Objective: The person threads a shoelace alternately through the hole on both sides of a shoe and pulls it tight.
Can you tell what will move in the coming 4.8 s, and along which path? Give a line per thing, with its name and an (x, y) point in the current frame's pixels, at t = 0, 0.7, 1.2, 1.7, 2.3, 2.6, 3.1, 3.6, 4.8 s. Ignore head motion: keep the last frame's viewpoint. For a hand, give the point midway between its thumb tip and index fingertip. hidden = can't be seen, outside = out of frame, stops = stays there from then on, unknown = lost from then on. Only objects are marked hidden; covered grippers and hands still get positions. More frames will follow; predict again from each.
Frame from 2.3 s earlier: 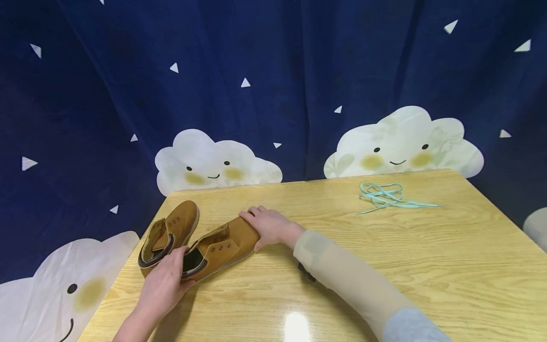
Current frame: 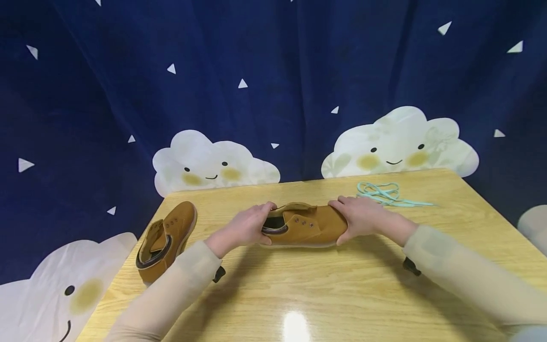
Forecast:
light blue shoelace: (382, 197) (382, 197) (382, 197) (382, 197) (382, 197) (382, 197) (382, 197) (364, 197) (382, 196)
left hand: (276, 226) (280, 228) (282, 226) (304, 210) (305, 221) stops
right hand: (335, 224) (336, 228) (335, 228) (335, 227) (335, 227) (346, 220) (377, 203) (367, 213) (381, 173)

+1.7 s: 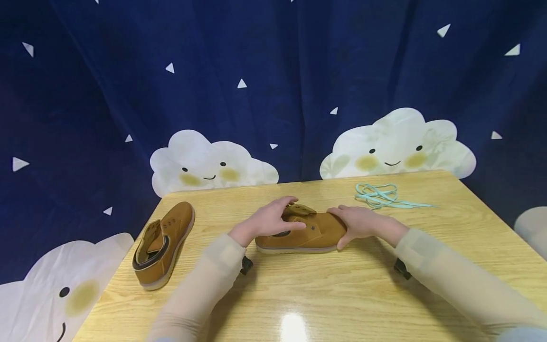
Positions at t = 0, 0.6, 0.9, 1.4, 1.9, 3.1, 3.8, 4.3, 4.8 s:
light blue shoelace: (378, 198) (378, 198) (378, 198) (378, 198) (363, 198) (381, 197) (404, 224) (390, 229) (389, 243)
left hand: (303, 211) (303, 222) (304, 222) (304, 221) (304, 222) (304, 220) (303, 220) (309, 219) (312, 226)
right hand: (334, 228) (334, 228) (345, 221) (376, 204) (365, 214) (380, 174) (387, 171) (363, 204) (353, 220)

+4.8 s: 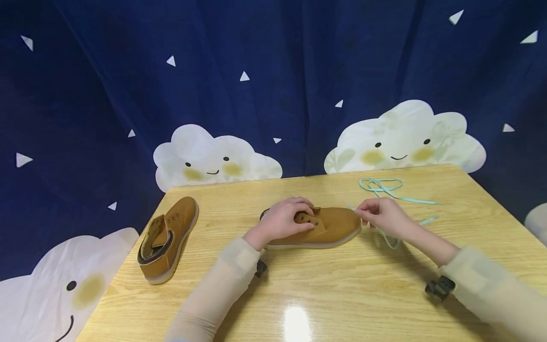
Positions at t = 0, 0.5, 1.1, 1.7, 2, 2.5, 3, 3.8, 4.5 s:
light blue shoelace: (396, 241) (397, 247) (404, 228) (399, 228) stops
left hand: (316, 222) (317, 223) (315, 225) (314, 225) (313, 225) (311, 224) (312, 224) (314, 223) (312, 207)
right hand: (358, 216) (356, 222) (349, 232) (331, 237) (328, 235) (328, 235) (324, 232) (321, 223) (324, 227)

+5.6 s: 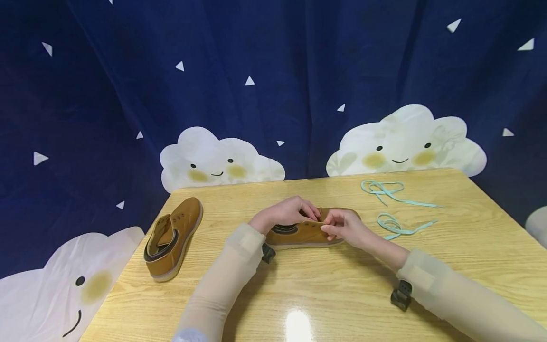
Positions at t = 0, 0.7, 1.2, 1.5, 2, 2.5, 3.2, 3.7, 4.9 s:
light blue shoelace: (396, 230) (333, 238) (324, 230) (329, 235) (328, 235) (325, 235) (325, 232) stops
left hand: (318, 222) (309, 204) (278, 180) (261, 173) (235, 174) (209, 170) (236, 172) (248, 183) (267, 188)
right hand: (327, 229) (325, 227) (325, 227) (325, 227) (325, 227) (325, 226) (325, 226) (325, 226) (328, 204)

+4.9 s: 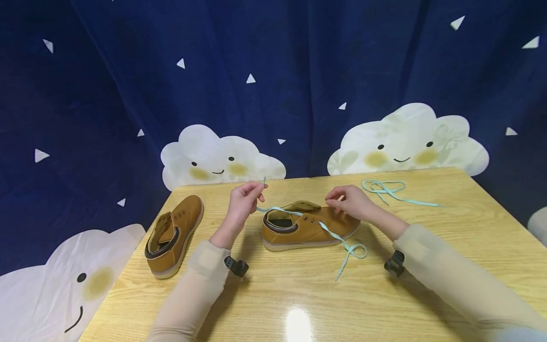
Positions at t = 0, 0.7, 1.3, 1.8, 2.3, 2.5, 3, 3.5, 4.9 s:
left hand: (268, 186) (286, 195) (308, 203) (304, 208) (308, 209) (308, 210) (310, 209) (313, 209) (303, 196)

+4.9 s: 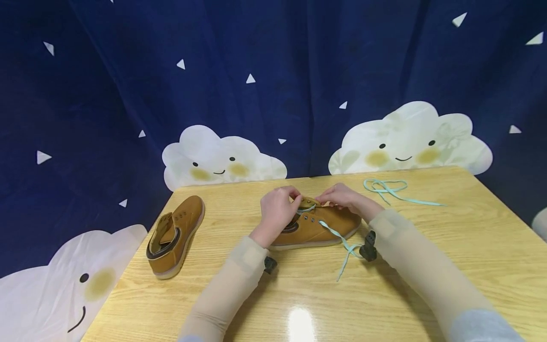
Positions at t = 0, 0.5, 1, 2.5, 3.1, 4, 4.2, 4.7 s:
right hand: (319, 202) (319, 202) (330, 189) (384, 157) (402, 146) (423, 139) (419, 138) (419, 131)

